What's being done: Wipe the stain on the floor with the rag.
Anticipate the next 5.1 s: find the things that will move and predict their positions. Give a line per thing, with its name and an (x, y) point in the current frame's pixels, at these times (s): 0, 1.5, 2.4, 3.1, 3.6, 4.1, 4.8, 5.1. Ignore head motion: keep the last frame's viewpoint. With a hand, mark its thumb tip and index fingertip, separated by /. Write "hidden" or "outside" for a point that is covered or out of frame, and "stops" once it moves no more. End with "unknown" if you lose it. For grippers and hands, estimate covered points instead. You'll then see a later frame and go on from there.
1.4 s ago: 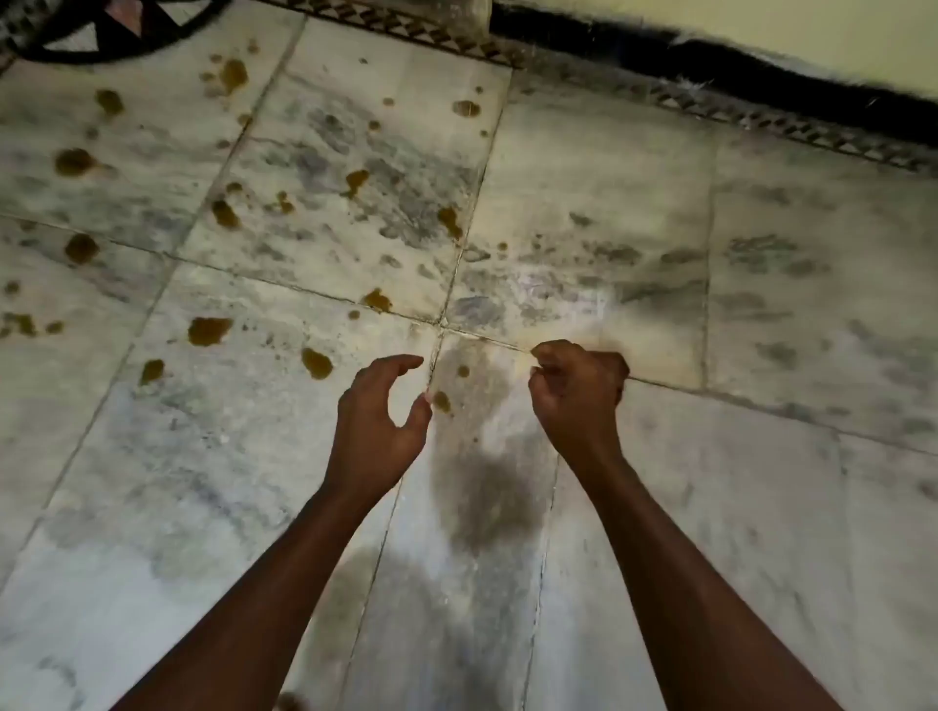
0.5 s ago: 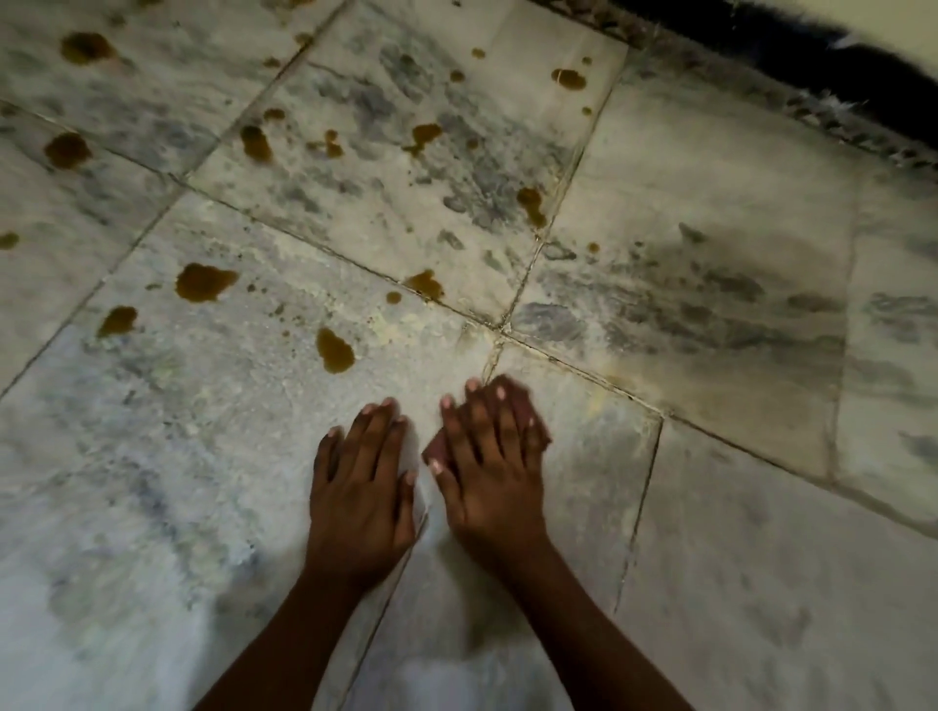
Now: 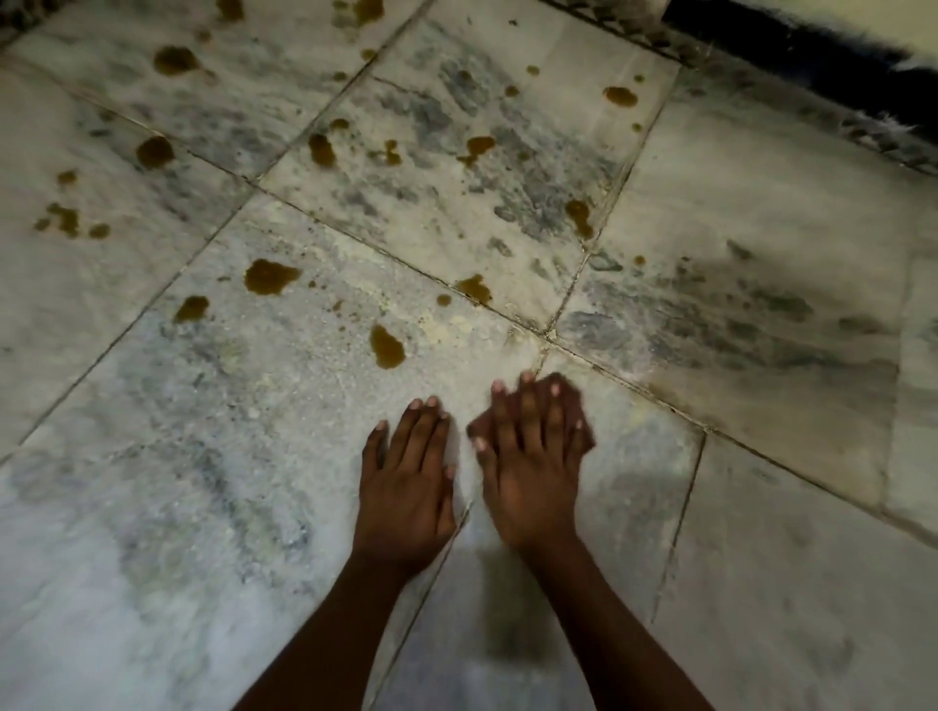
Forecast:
maroon cloth rag: (532, 419) (375, 340) (384, 368) (375, 366) (377, 357) (359, 411) stops
left hand: (447, 463)/(439, 411) (251, 402)/(221, 363) stops
right hand: (487, 438)/(511, 386) (332, 372)/(354, 316) (394, 319)/(409, 322) (387, 292)/(384, 287) (399, 302)/(365, 306) (333, 352)/(347, 344) (356, 390)/(356, 350) (360, 397)/(376, 345)

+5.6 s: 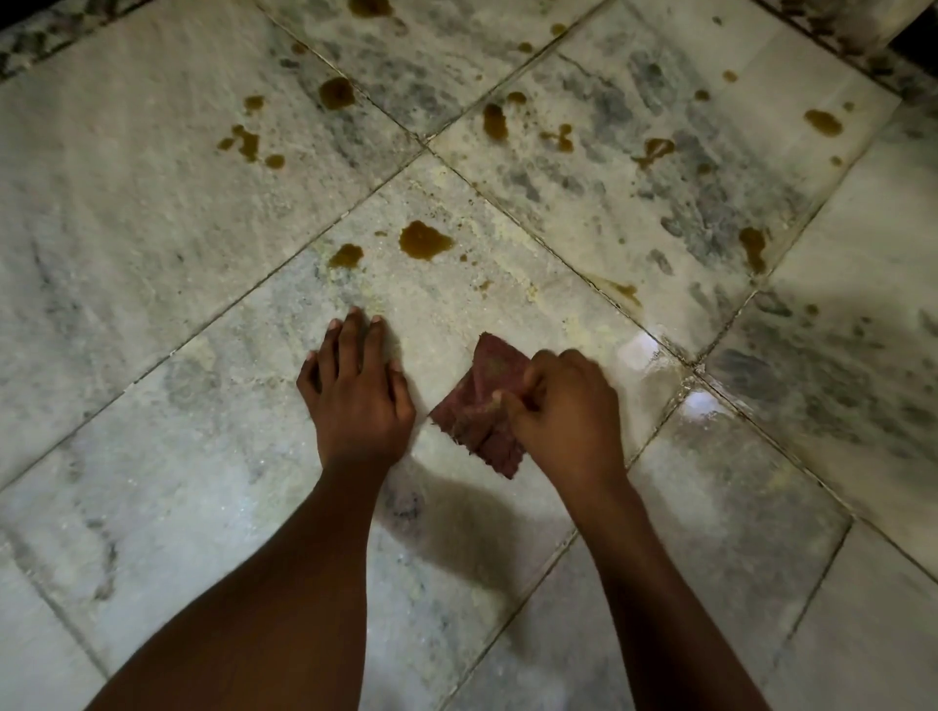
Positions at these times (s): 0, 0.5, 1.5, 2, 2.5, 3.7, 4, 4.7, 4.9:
maroon cloth rag: (490, 405) (496, 412) (588, 447) (620, 464) (658, 387) (565, 414) (517, 401) (502, 361) (454, 319)
left hand: (390, 363)/(371, 318) (390, 363)/(369, 318) (539, 402)/(531, 397) (581, 395)/(597, 410) (541, 321)/(587, 331) (578, 395)/(574, 410) (519, 299)/(526, 349) (340, 297)/(333, 285) (249, 305)/(215, 279)
right hand: (502, 396)/(526, 391) (493, 406)/(513, 399) (579, 441)/(625, 442) (727, 480)/(738, 469) (730, 403)/(732, 382) (638, 446)/(643, 454) (499, 435)/(494, 400) (466, 368)/(517, 328) (421, 335)/(447, 285)

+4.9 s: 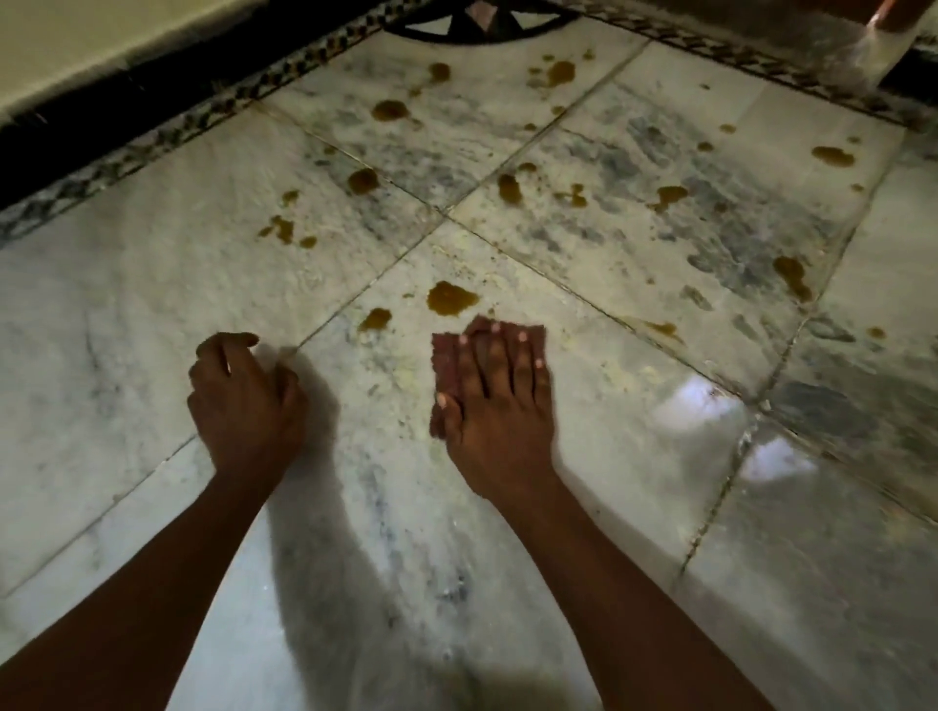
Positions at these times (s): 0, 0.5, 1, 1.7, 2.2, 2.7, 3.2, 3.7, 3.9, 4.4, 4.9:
maroon cloth rag: (488, 374) (420, 348) (382, 362) (472, 294) (483, 279) (457, 276) (430, 247) (359, 227) (290, 226) (277, 219) (274, 213)
left hand: (282, 375)/(251, 351) (269, 365)/(244, 330) (265, 369)/(243, 331) (261, 370)/(236, 330) (266, 371)/(242, 330) (269, 367)/(248, 333) (232, 304)/(207, 284) (216, 276)/(194, 258) (219, 280)/(195, 259) stops
right hand: (455, 393)/(479, 340) (392, 379)/(389, 323) (375, 407)/(348, 358) (434, 298)/(472, 253) (455, 303)/(481, 241) (424, 298)/(444, 250) (393, 265)/(418, 226) (324, 249)/(346, 212) (268, 262)/(259, 219) (268, 256)/(247, 212) (263, 255)/(243, 208)

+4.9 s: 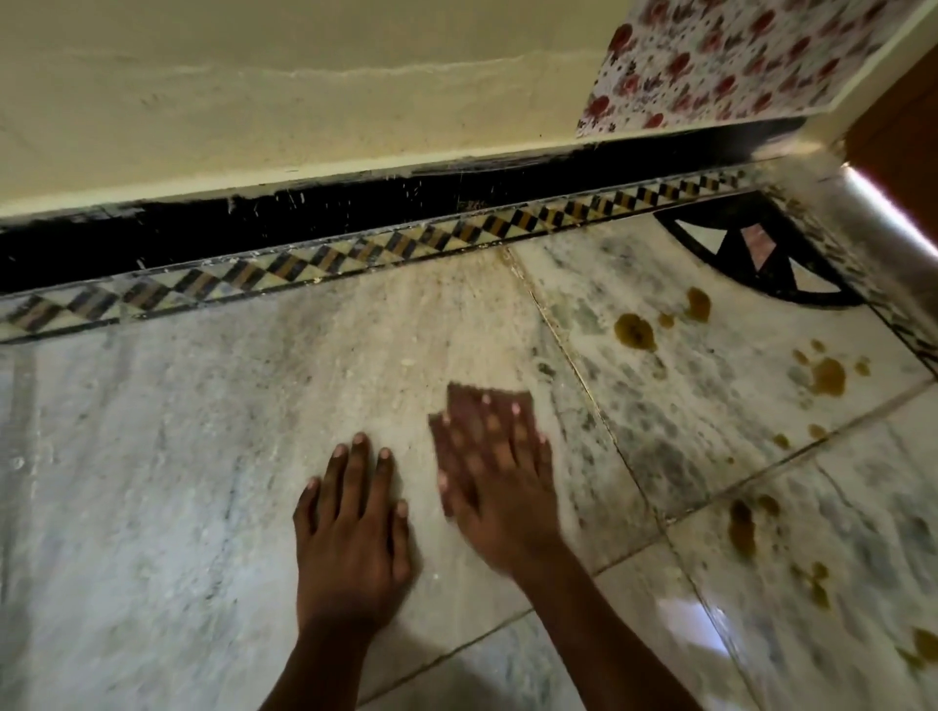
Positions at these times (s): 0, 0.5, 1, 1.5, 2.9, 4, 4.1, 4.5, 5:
maroon cloth rag: (485, 437) (494, 393) (505, 395) (530, 446) (542, 324) (514, 302) (528, 349) (551, 319) (613, 420)
left hand: (395, 507)/(378, 452) (397, 507)/(379, 451) (399, 504)/(381, 448) (397, 508)/(380, 451) (461, 424)/(452, 377) stops
right hand: (450, 478)/(456, 415) (452, 415)/(467, 362) (462, 420)/(475, 367) (490, 471)/(508, 417) (520, 338)/(525, 298) (489, 320)/(500, 278) (512, 372)/(517, 328) (537, 333)/(528, 299) (707, 429)/(694, 411)

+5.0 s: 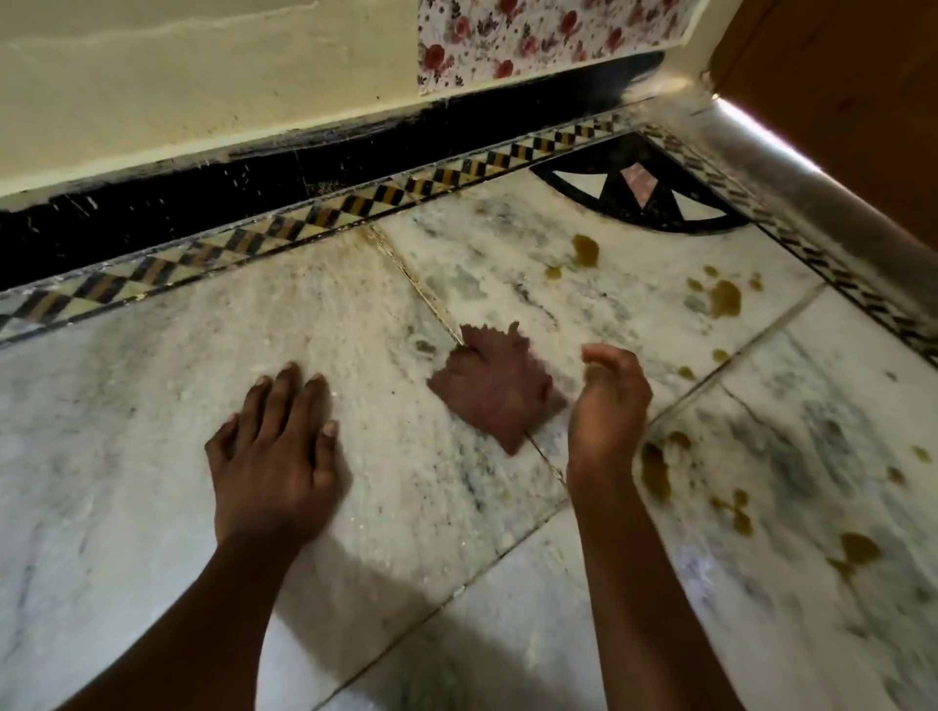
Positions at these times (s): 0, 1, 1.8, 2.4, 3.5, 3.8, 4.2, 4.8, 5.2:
maroon cloth rag: (497, 384) (541, 453) (576, 540) (709, 526) (720, 538) (813, 636) outside outside outside
left hand: (326, 425)/(313, 375) (326, 425)/(311, 377) (348, 462)/(315, 394) (555, 602)/(502, 525) (550, 588)/(502, 519) (552, 592)/(504, 524) (556, 593)/(507, 526) (617, 686)/(595, 593) outside/(787, 692)
right hand: (592, 373)/(578, 356) (498, 450)/(513, 398) (521, 536)/(536, 473) (666, 494)/(689, 451) (669, 517)/(676, 467) (760, 595)/(775, 545) (841, 694)/(856, 634) outside/(819, 701) outside

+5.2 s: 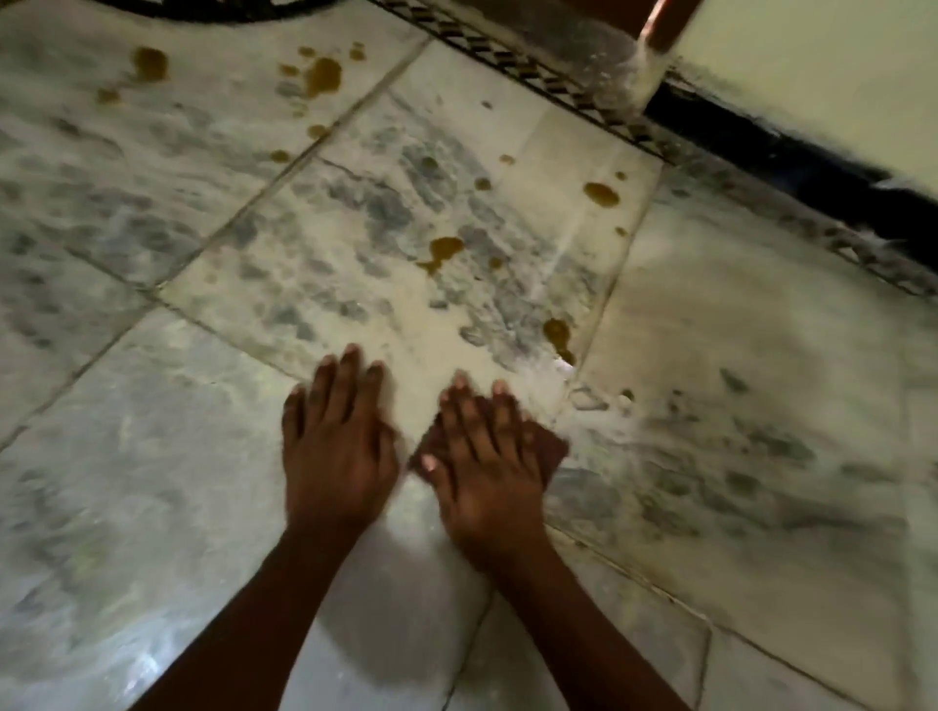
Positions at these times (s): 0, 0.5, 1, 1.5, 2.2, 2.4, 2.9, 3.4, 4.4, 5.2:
maroon cloth rag: (490, 447) (536, 441) (597, 440) (564, 409) (489, 263) (474, 310) (462, 322) (514, 342) (458, 247) (426, 208)
left hand: (383, 427)/(374, 365) (386, 412)/(374, 357) (384, 409)/(373, 355) (381, 412)/(370, 357) (378, 410)/(363, 355) (379, 410)/(366, 355) (380, 409)/(367, 359) (324, 320)/(306, 274) (285, 294)/(274, 260) (288, 301)/(277, 266)
right hand: (432, 455)/(454, 396) (483, 448)/(495, 394) (549, 423)/(571, 378) (517, 391)/(534, 350) (436, 241)/(466, 217) (429, 319)/(434, 280) (413, 332)/(417, 288) (465, 347)/(471, 304) (409, 249)/(418, 213) (381, 172)/(417, 172)

